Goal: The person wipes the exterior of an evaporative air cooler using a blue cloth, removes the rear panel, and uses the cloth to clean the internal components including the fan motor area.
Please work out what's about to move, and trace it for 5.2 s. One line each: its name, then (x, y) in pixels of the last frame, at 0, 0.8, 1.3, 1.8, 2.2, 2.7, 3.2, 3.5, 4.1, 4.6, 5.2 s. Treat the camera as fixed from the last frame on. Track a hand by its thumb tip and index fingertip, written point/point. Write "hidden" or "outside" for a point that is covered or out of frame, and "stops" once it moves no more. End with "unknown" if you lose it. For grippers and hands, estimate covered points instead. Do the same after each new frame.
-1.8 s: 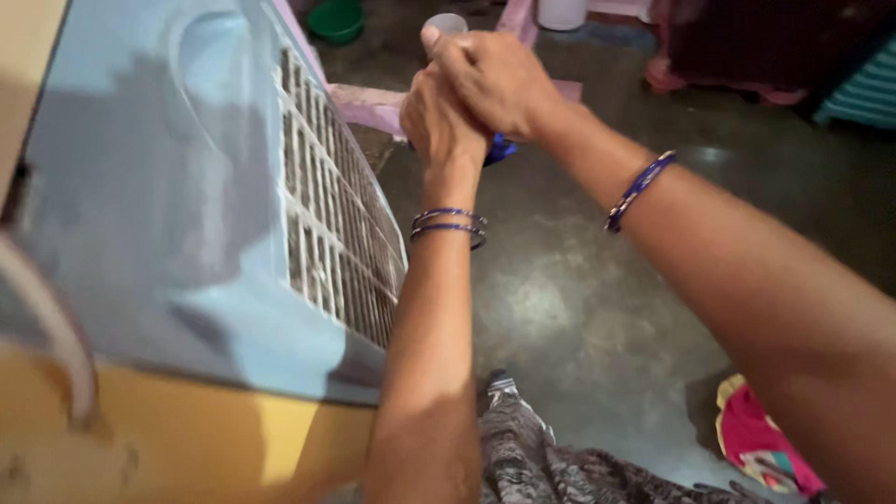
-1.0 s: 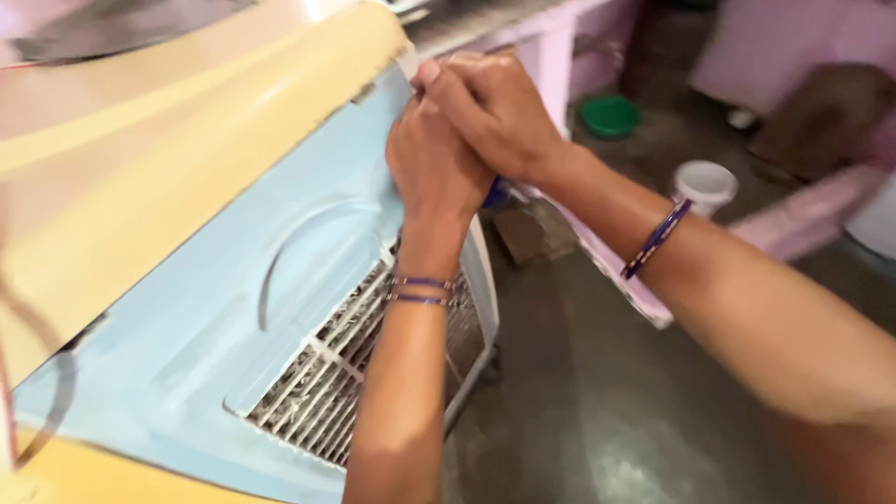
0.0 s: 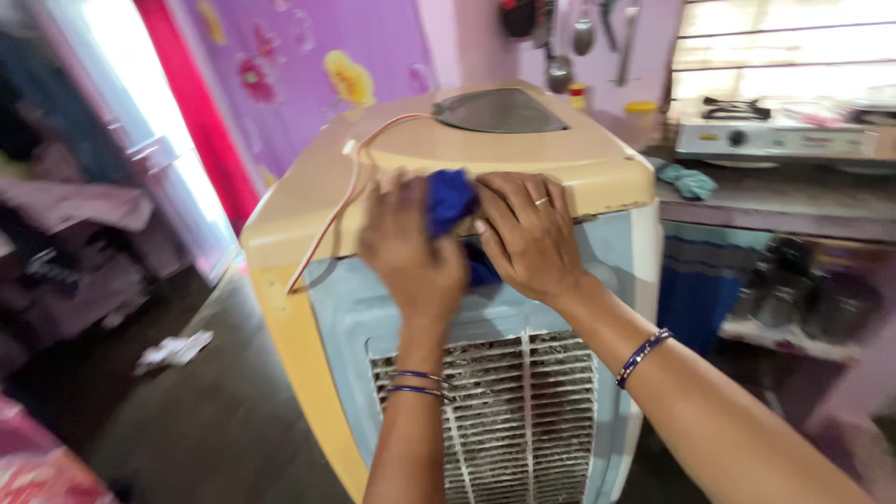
blue cloth: (451, 210) (375, 262) (381, 252) (399, 258) (449, 250) (542, 229) (471, 255) (501, 314) (500, 325) (573, 334) (577, 328)
left hand: (441, 233)/(417, 173) (390, 257)/(320, 235) (407, 266)/(351, 226) (431, 282)/(383, 231) (490, 273)/(482, 220) (554, 247)/(555, 186) (485, 275)/(448, 243) (513, 337)/(505, 306) (503, 358)/(502, 306) (567, 345)/(574, 306) (583, 331)/(577, 302)
right hand: (480, 227)/(480, 186) (495, 227)/(484, 186) (495, 225)/(482, 185) (496, 221)/(482, 183) (511, 209)/(503, 174) (627, 202)/(613, 168) (640, 215)/(638, 161) (594, 278)/(570, 254) (608, 279)/(578, 258) (603, 289)/(577, 264) (606, 268)/(589, 230)

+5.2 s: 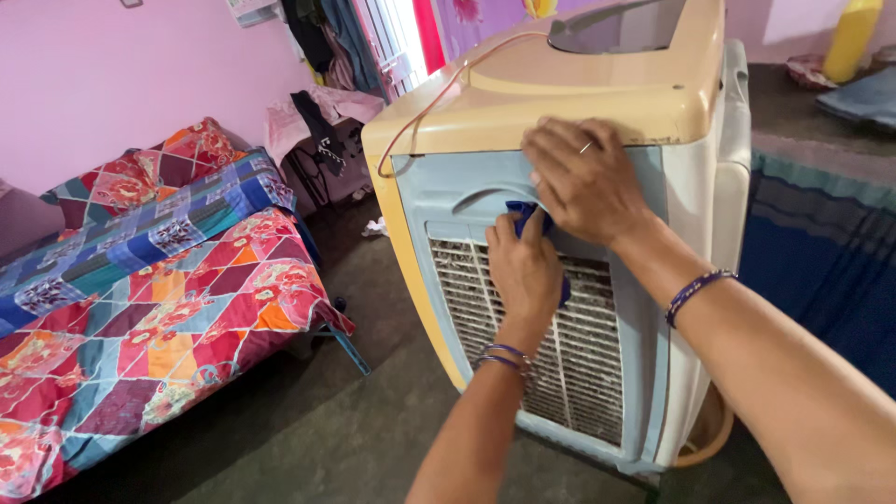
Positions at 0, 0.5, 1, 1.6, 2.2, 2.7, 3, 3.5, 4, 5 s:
blue cloth: (532, 231) (481, 209) (478, 214) (405, 204) (382, 186) (383, 158) (391, 221) (411, 186) (489, 196) (417, 206)
left hand: (537, 235)/(539, 210) (477, 197)/(481, 182) (469, 197)/(475, 182) (408, 218)/(409, 200) (394, 182)/(361, 172) (405, 166)/(378, 144) (392, 219)/(376, 216) (422, 206)/(421, 183) (487, 189)/(481, 157) (397, 175)/(398, 169)
right hand: (537, 176)/(526, 142) (580, 161)/(565, 117) (547, 176)/(532, 136) (442, 184)/(428, 154) (417, 179)/(401, 145) (415, 180)/(403, 150) (414, 171)/(399, 144) (413, 176)/(403, 144) (557, 167)/(564, 145) (634, 151)/(642, 161)

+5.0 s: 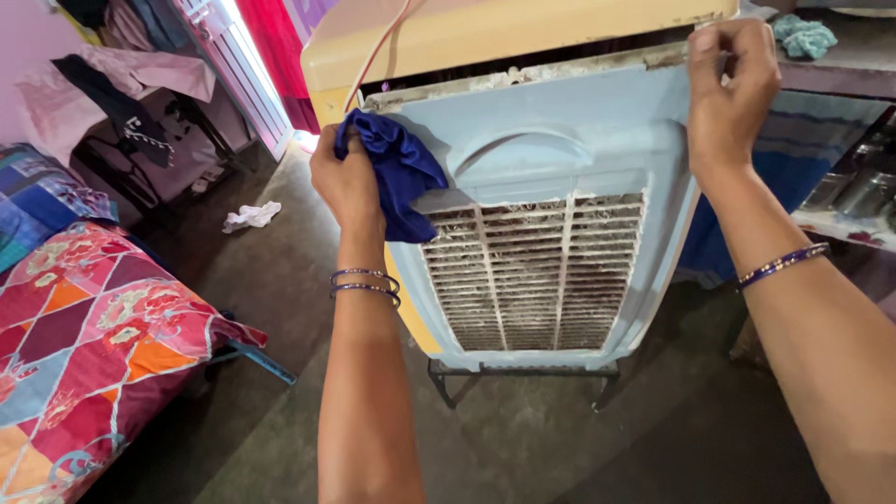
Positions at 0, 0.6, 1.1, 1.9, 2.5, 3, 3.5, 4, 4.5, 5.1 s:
blue cloth: (392, 171) (376, 166) (410, 294) (428, 417) (423, 413) (447, 386) (408, 393) (417, 403) (475, 396) (494, 272)
light blue cooler panel with grille: (529, 245) (524, 255) (529, 365) (504, 441) (495, 423) (485, 419) (478, 432) (476, 439) (540, 424) (540, 424)
left hand: (355, 131)/(351, 122) (326, 122)/(335, 139) (369, 263)/(373, 272) (400, 389)/(399, 390) (401, 388)/(401, 387) (451, 385)/(453, 373) (449, 374)/(454, 373) (454, 385)/(466, 368) (489, 361)/(482, 347) (461, 246)/(468, 255)
right hand: (704, 43)/(703, 57) (714, 33)/(768, 30) (670, 215)/(670, 220) (580, 383)/(574, 377) (561, 386)/(555, 377) (510, 395)/(509, 372) (510, 402)/(515, 393) (521, 397)/(515, 388) (523, 371)/(512, 359) (495, 249)/(486, 267)

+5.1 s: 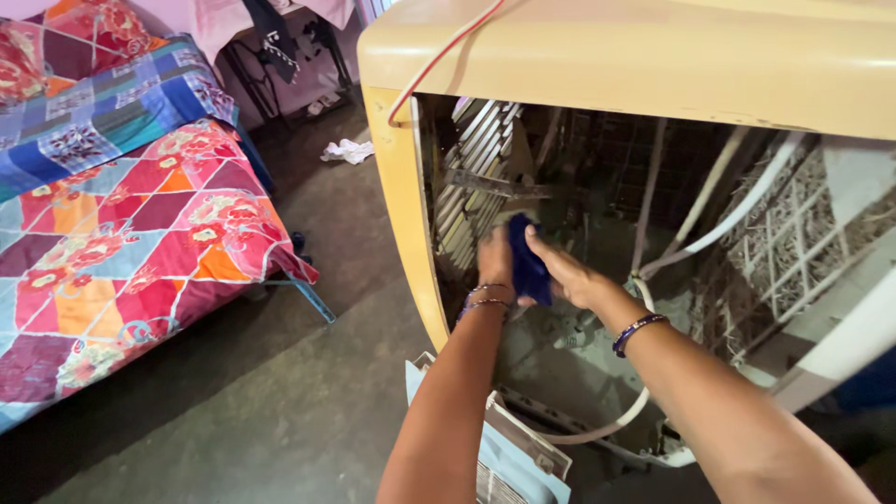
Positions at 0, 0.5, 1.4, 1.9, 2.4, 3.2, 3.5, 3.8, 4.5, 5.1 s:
blue cloth: (526, 259) (530, 223) (510, 208) (502, 211) (506, 203) (515, 217) (512, 211) (518, 196) (507, 187) (514, 201)
cream fan blades: (529, 196) (529, 196) (500, 201) (488, 199) (493, 202) (497, 205) (495, 201) (495, 202) (485, 194) (489, 196)
left hand: (501, 223)/(507, 234) (504, 213)/(482, 208) (487, 221)/(485, 213) (483, 214)/(481, 208) (473, 200)/(479, 212) (473, 195)/(482, 212) (471, 195)/(485, 209) (472, 193)/(481, 213) (463, 190)/(474, 208) (466, 196)/(473, 210)
right hand: (531, 236)/(517, 252) (534, 218)/(542, 204) (502, 194)/(505, 179) (496, 189)/(498, 182) (490, 201)/(497, 193) (500, 183)/(503, 182) (489, 175)/(497, 171) (491, 193)/(508, 190) (483, 176)/(494, 179) (488, 191)/(499, 183)

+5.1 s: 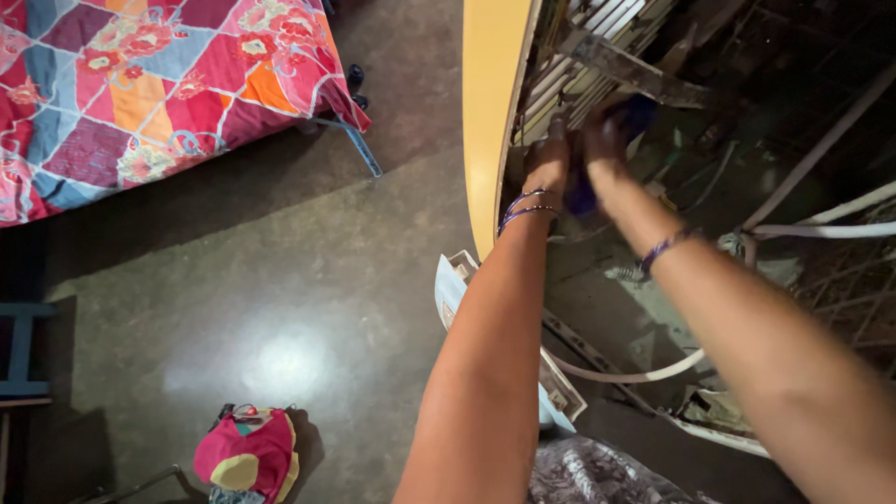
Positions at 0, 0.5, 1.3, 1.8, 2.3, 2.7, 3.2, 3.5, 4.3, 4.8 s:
blue cloth: (616, 140) (619, 111) (606, 153) (615, 143) (600, 165) (586, 170) (590, 133) (580, 149) (568, 189) (580, 172)
cream fan blades: (588, 123) (585, 112) (584, 125) (604, 114) (625, 107) (616, 111) (614, 107) (614, 101) (620, 117) (628, 124)
left hand: (559, 115)/(560, 136) (552, 105)/(555, 129) (549, 103)/(570, 124) (576, 100)/(577, 127) (605, 145)/(572, 122) (570, 161)/(539, 125) (583, 115)/(579, 120) (562, 108)/(565, 124) (582, 111)/(578, 122) (597, 116)/(576, 90)
right hand: (590, 117)/(608, 109) (584, 102)/(604, 91) (615, 82)/(621, 76) (608, 134)/(610, 128) (632, 123)/(610, 132) (597, 97)/(593, 108) (593, 100)/(595, 109) (596, 103)/(593, 118) (588, 125)/(581, 142) (601, 142)/(616, 126)

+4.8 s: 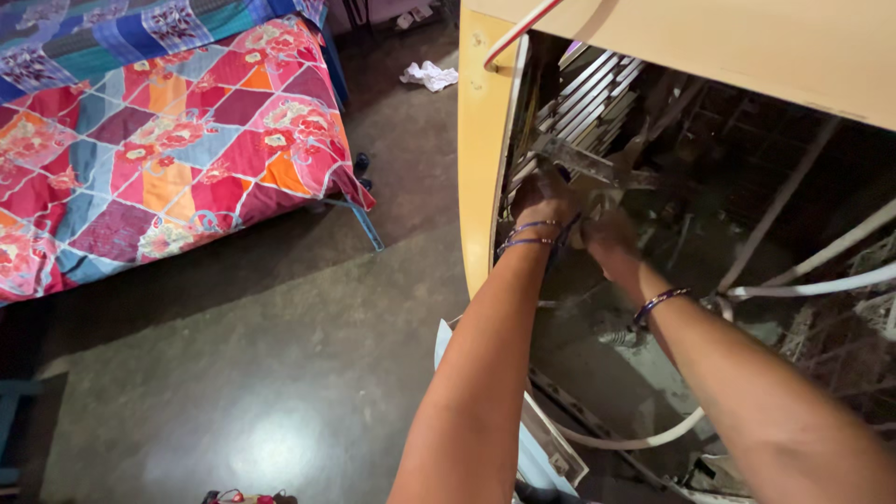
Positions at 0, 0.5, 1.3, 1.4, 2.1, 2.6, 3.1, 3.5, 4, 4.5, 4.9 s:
blue cloth: (563, 238) (563, 248) (585, 249) (583, 264) (608, 166) (607, 158) (623, 161) (617, 160) (621, 165) (599, 179) (616, 172)
cream fan blades: (599, 196) (598, 198) (598, 198) (597, 195) (585, 211) stops
left hand: (571, 191)/(552, 170) (558, 198)/(528, 189) (574, 203)/(549, 191) (573, 191)/(538, 180) (575, 196)/(574, 199) stops
right hand: (577, 212)/(589, 198) (578, 228)/(567, 227) (585, 234)/(579, 243) (585, 245)/(579, 246) (595, 179)/(607, 175) (597, 170)/(606, 162) (619, 156)/(619, 162) (606, 163)/(615, 143) (611, 164)/(619, 147) (592, 191)/(594, 171) (609, 175)/(620, 159)

